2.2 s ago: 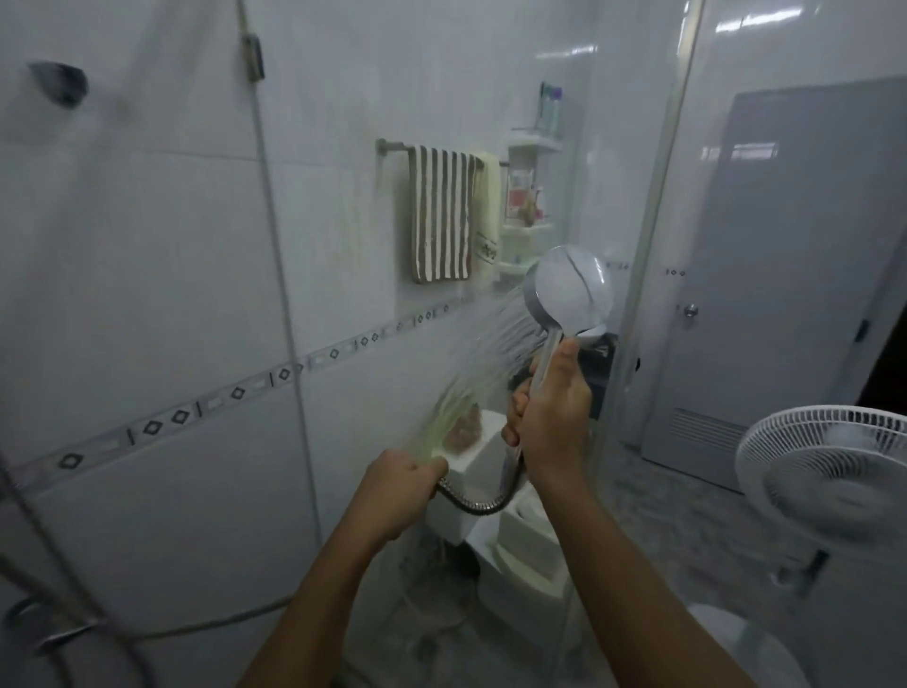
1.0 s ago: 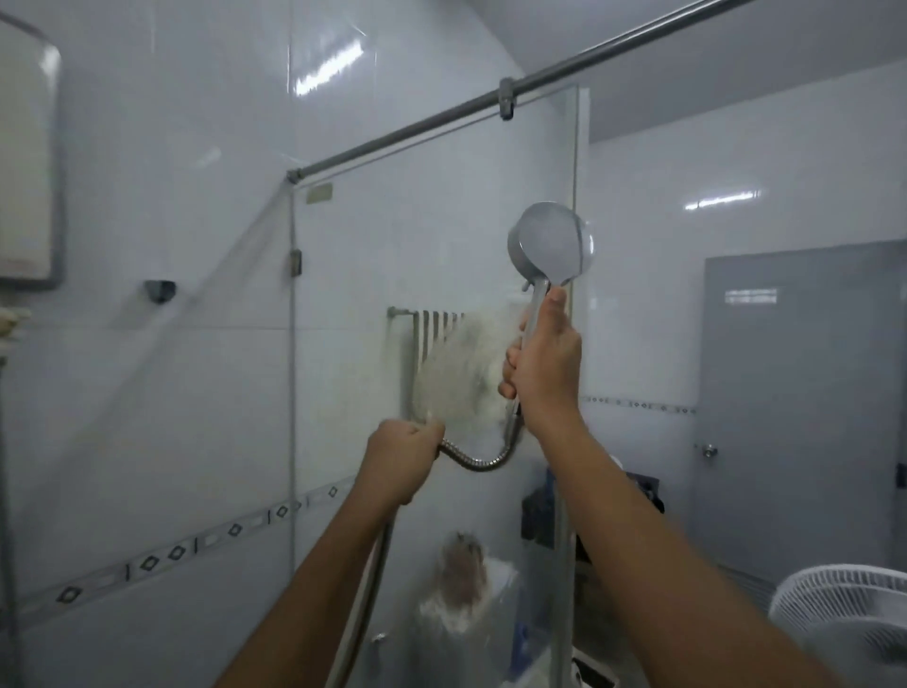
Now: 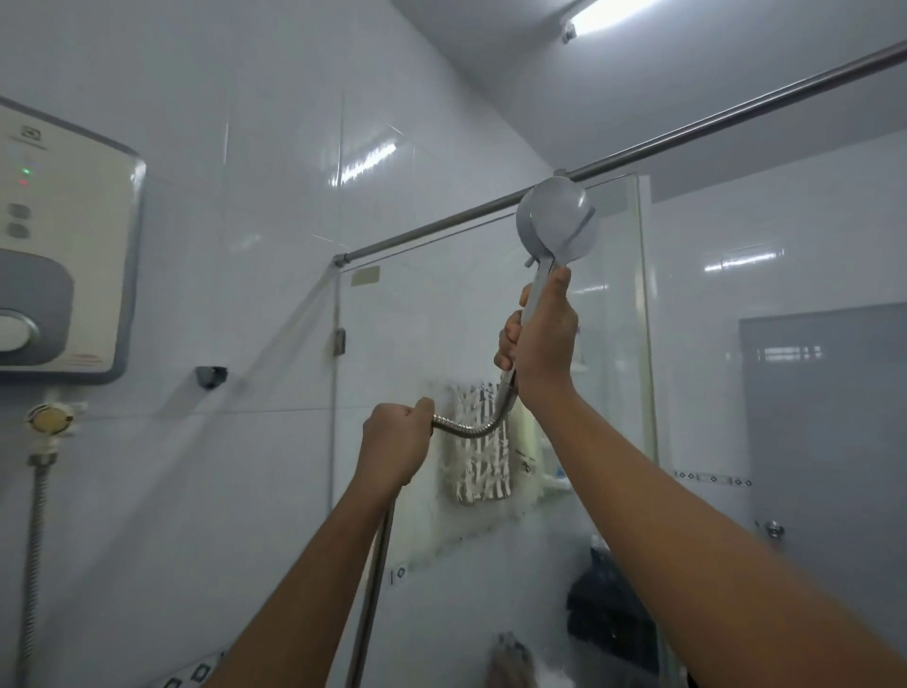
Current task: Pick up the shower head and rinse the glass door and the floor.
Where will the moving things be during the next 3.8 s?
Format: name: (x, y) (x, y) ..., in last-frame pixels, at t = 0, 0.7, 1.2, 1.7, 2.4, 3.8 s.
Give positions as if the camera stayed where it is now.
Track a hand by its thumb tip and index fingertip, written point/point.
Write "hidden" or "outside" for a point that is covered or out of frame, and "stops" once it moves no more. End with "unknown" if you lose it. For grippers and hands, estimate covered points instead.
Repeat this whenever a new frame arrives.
chrome handheld shower head: (553, 234) (620, 241) (624, 409) outside outside hidden
flexible metal shower hose: (453, 427) (539, 442) (627, 669) outside hidden hidden
left hand: (423, 405)/(426, 435) (507, 412)/(501, 444) (588, 616)/(592, 672) outside unknown
right hand: (564, 269)/(523, 305) (642, 255)/(602, 306) (650, 421)/(624, 473) outside outside unknown

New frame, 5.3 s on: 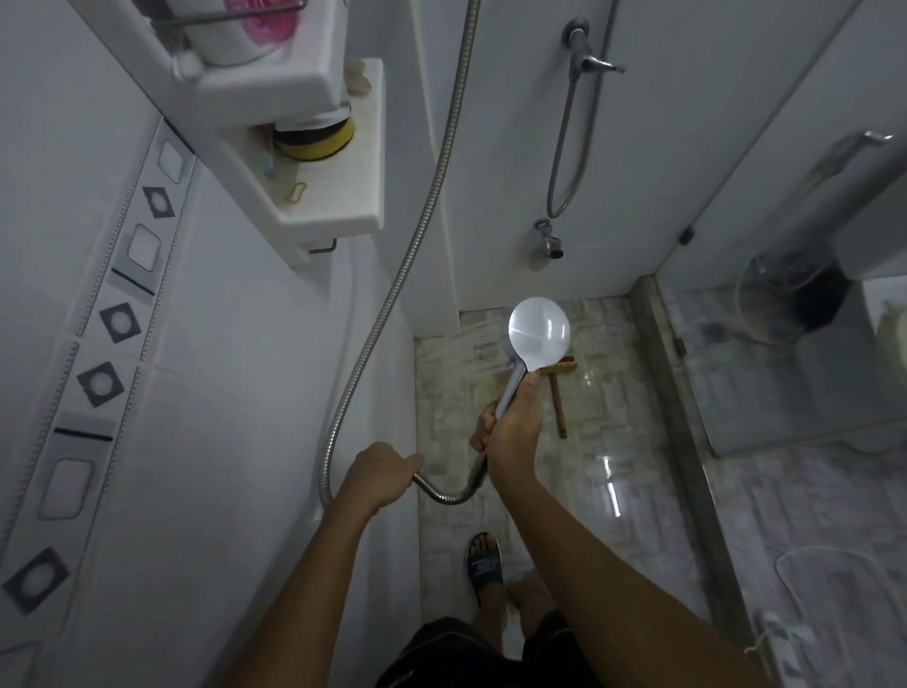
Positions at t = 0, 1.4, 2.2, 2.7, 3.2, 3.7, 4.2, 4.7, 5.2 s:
chrome handheld shower head: (536, 340) (873, 472) outside (853, 443) (715, 369) (664, 322) (737, 275) (906, 251) outside
flexible metal shower hose: (432, 491) (636, 513) (640, 511) (616, 492) (535, 465) (507, 441) (569, 395) (704, 368) (747, 354)
left hand: (419, 459)/(407, 483) (629, 476)/(614, 492) (631, 472)/(615, 493) (610, 457)/(593, 473) (524, 434)/(512, 447) (497, 411)/(485, 427) (554, 376)/(546, 386) (683, 347)/(682, 362) (724, 329)/(722, 344)
right hand: (530, 373)/(497, 407) (846, 499)/(774, 490) (871, 509)/(792, 495) (824, 467)/(754, 466) (698, 397)/(642, 408) (652, 353)/(604, 374) (719, 306)/(665, 328) (883, 281)/(825, 300) outside/(861, 274)

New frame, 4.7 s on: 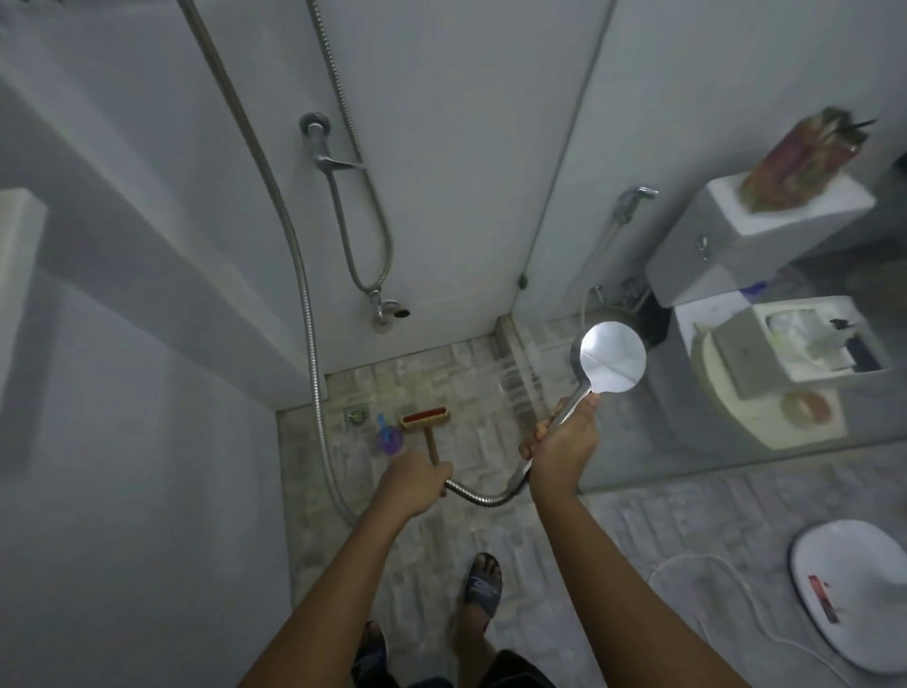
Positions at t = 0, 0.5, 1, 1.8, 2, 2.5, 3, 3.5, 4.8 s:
chrome handheld shower head: (608, 363) (633, 329) (585, 272) (527, 316) (519, 337) (383, 413) (198, 478) (160, 502) (162, 442)
flexible metal shower hose: (463, 492) (507, 465) (491, 438) (432, 493) (418, 513) (321, 621) outside outside (187, 670)
left hand: (446, 467)/(438, 491) (488, 437)/(481, 460) (474, 406)/(464, 428) (413, 462)/(403, 489) (397, 486)/(390, 512) (300, 583)/(297, 619) outside outside (142, 651)/outside
right hand: (594, 394)/(553, 414) (628, 360)/(586, 379) (588, 303)/(552, 337) (527, 353)/(496, 390) (516, 373)/(485, 408) (391, 450)/(359, 498) (222, 521)/(202, 585) (188, 546)/(176, 615) (189, 495)/(164, 543)

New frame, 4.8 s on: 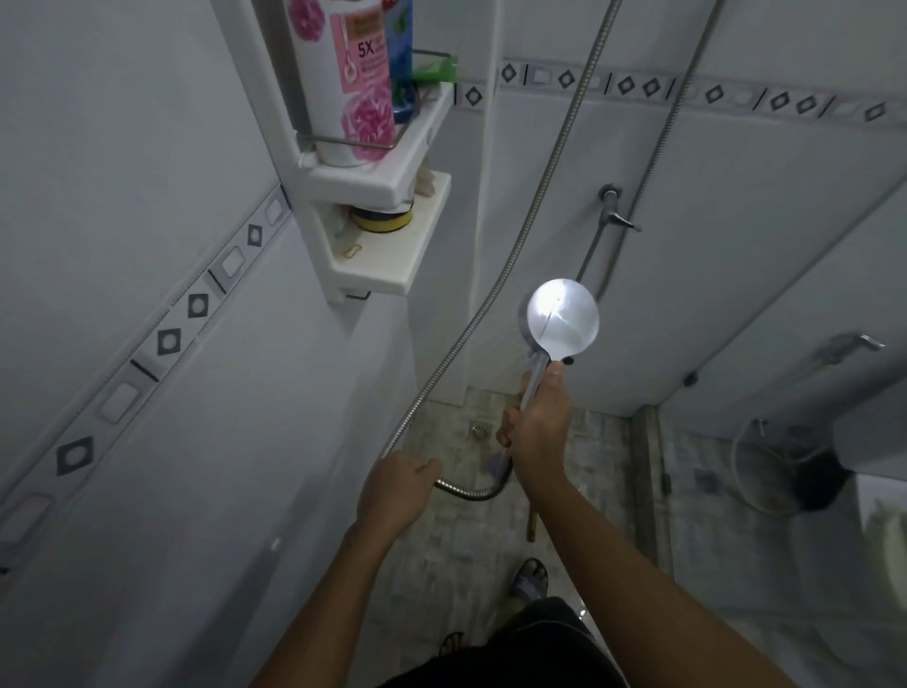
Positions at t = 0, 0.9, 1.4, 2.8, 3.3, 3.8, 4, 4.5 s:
chrome handheld shower head: (558, 326) (672, 315) (672, 347) (716, 487) (785, 487) (793, 485) (796, 487) (790, 475)
flexible metal shower hose: (453, 489) (560, 434) (547, 463) (541, 580) (584, 571) (586, 570) (587, 567) (594, 559)
left hand: (432, 462)/(410, 494) (547, 409)/(533, 426) (531, 440)/(515, 455) (525, 546)/(510, 568) (573, 540)/(552, 562) (570, 538)/(554, 560) (574, 534)/(556, 556) (580, 526)/(565, 546)
right hand: (557, 363)/(518, 388) (672, 334)/(633, 359) (666, 373)/(628, 395) (700, 513)/(647, 524) (761, 517)/(707, 521) (768, 515)/(712, 519) (773, 516)/(714, 517) (773, 506)/(714, 509)

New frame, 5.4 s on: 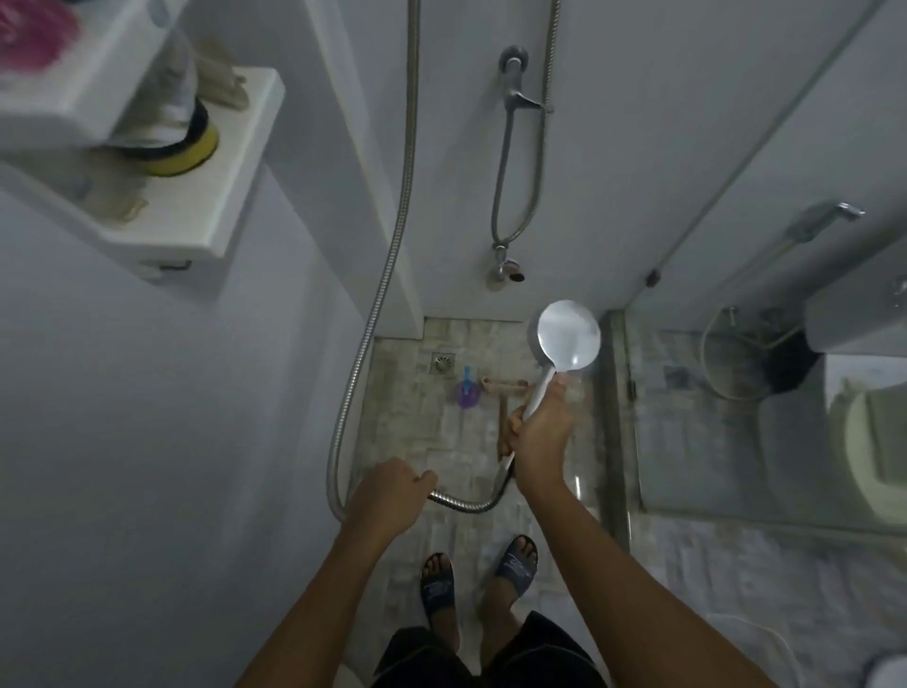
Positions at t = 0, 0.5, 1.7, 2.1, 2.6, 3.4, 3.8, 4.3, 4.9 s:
chrome handheld shower head: (565, 342) (479, 329) (427, 257) (375, 272) (517, 220) (746, 326) (786, 333) (669, 261) (652, 245)
flexible metal shower hose: (448, 502) (424, 510) (381, 434) (355, 443) (406, 372) (547, 405) (570, 399) (512, 364) (497, 365)
left hand: (430, 472)/(414, 502) (399, 485)/(385, 515) (362, 405)/(349, 438) (340, 422)/(324, 446) (393, 354)/(376, 376) (550, 378)/(524, 391) (571, 374)/(548, 379) (514, 337)/(494, 347) (494, 335)/(474, 344)
right hand: (562, 374)/(525, 404) (487, 354)/(461, 392) (433, 284)/(412, 328) (388, 288)/(373, 330) (510, 248)/(474, 277) (727, 348)/(670, 361) (763, 356)/(699, 360) (657, 283)/(610, 305) (637, 268)/(593, 295)

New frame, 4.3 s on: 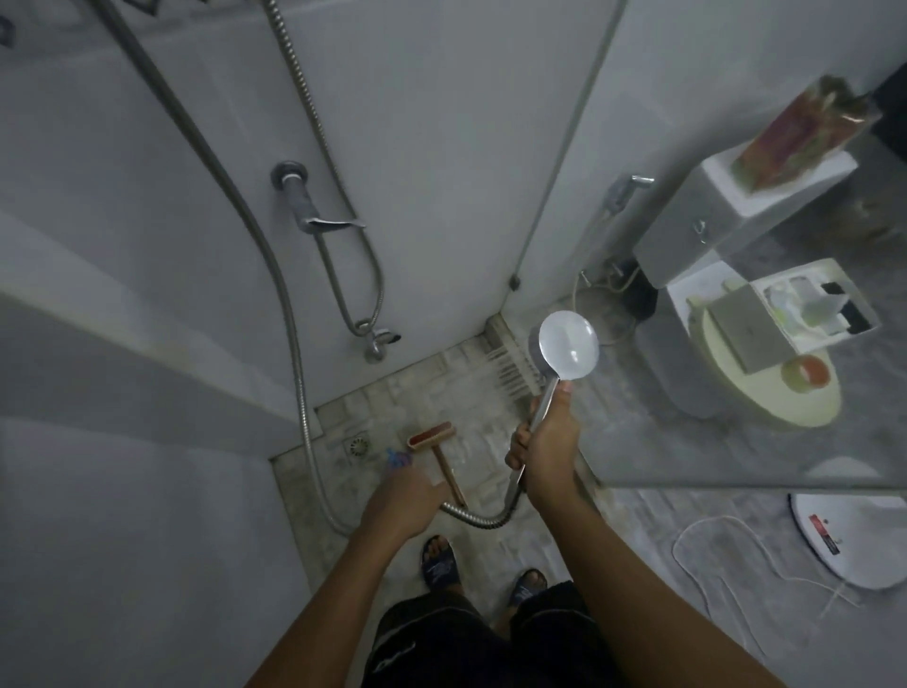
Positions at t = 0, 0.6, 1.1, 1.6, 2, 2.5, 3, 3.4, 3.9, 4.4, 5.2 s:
chrome handheld shower head: (565, 352) (548, 355) (538, 395) (626, 460) (560, 397) (547, 285) (520, 61) (440, 24) outside hidden hidden
flexible metal shower hose: (461, 515) (443, 519) (486, 580) (526, 645) (464, 584) (427, 469) (405, 285) (392, 275) (351, 203) outside hidden
chrome faucet lever: (330, 224) (330, 224) (330, 224) (330, 224) (330, 224) (330, 224) (336, 223) (326, 244) hidden hidden hidden
left hand: (447, 481)/(432, 505) (424, 489)/(406, 502) (471, 548)/(442, 556) (503, 612)/(491, 655) (442, 552)/(425, 586) (389, 426)/(381, 457) (360, 205)/(372, 265) (354, 230)/(357, 262) (316, 143)/(324, 201) outside unknown
right hand: (566, 381)/(531, 418) (546, 386)/(514, 427) (556, 435)/(532, 479) (645, 508)/(593, 536) (568, 436)/(530, 472) (542, 317)/(500, 358) (512, 99)/(476, 150) (433, 58)/(416, 119) outside unknown

